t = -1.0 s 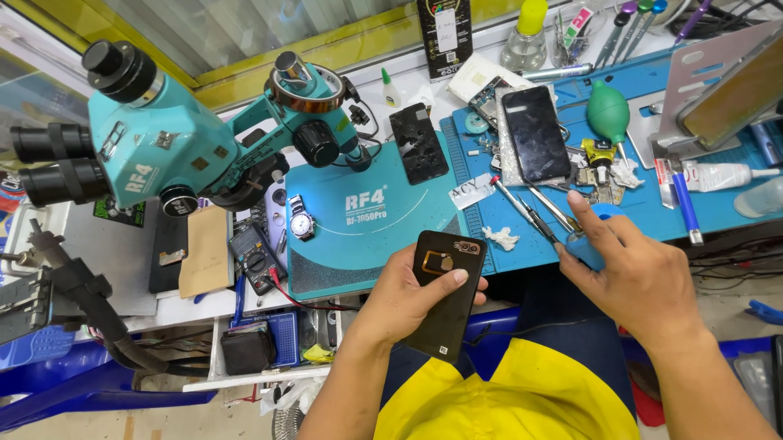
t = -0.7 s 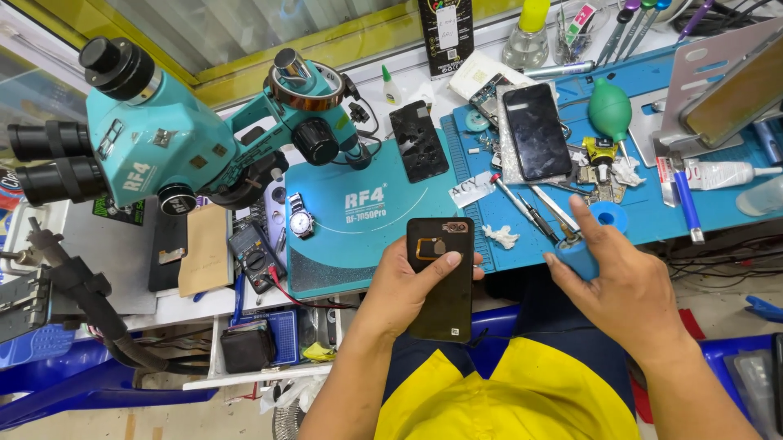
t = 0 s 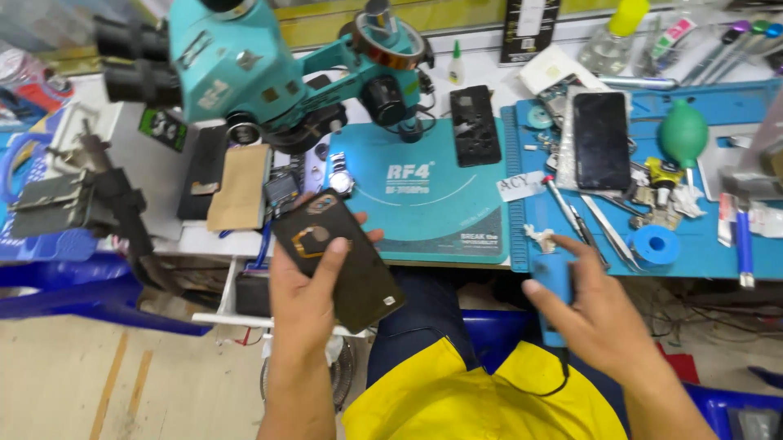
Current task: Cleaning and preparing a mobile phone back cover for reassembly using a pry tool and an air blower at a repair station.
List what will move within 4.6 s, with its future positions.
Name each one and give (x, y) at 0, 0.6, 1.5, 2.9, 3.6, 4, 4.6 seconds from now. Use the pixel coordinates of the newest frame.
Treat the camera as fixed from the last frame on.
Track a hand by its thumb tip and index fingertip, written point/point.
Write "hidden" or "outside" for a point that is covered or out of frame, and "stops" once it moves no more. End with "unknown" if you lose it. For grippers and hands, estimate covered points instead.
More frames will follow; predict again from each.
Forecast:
black phone back cover: (339, 260) (270, 312) (411, 272) (453, 213) (428, 278) (420, 291) (542, 266)
blue corded pry tool: (553, 293) (358, 205) (364, 233) stops
green rubber air blower: (683, 133) (683, 133) (706, 55) (557, 173) (477, 164) (479, 164) (604, 190)
left hand: (344, 239)/(320, 200) (268, 289)/(246, 261) (409, 242)/(419, 230) (443, 180)/(451, 174) (429, 255)/(426, 234) (417, 257)/(425, 244) (560, 235)/(555, 214)
right hand: (531, 285)/(550, 239) (345, 221)/(369, 185) (691, 81)/(767, 5) (625, 101)/(547, 165) (498, 99)/(478, 154) (493, 96)/(468, 141) (670, 104)/(594, 182)

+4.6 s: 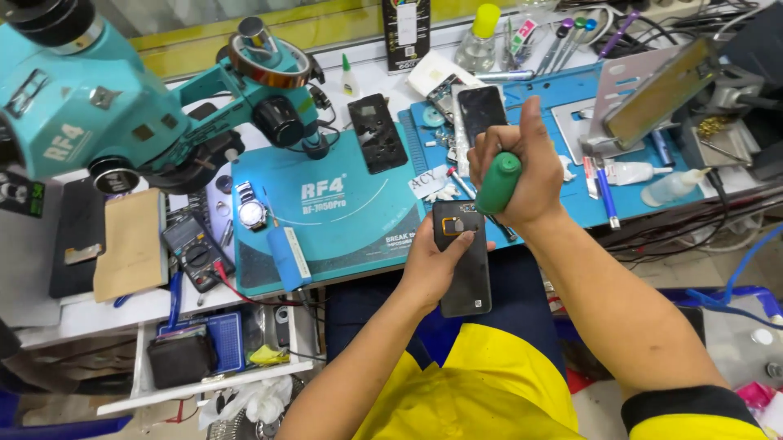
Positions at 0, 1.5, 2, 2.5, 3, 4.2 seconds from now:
black phone back cover: (461, 259) (468, 257) (479, 240) (471, 243) (465, 234) (469, 208)
green rubber air blower: (498, 185) (631, 213) (625, 236) (574, 270) (558, 270) (583, 178)
left hand: (471, 229)/(465, 210) (476, 222)/(483, 215) (492, 247)/(498, 220) (506, 235)/(514, 237) (501, 231)/(509, 232) (496, 220)/(499, 157)
right hand: (533, 106)/(489, 178) (693, 147)/(618, 191) (685, 182)/(609, 221) (561, 288)/(535, 229) (530, 289)/(519, 221) (563, 166)/(558, 166)

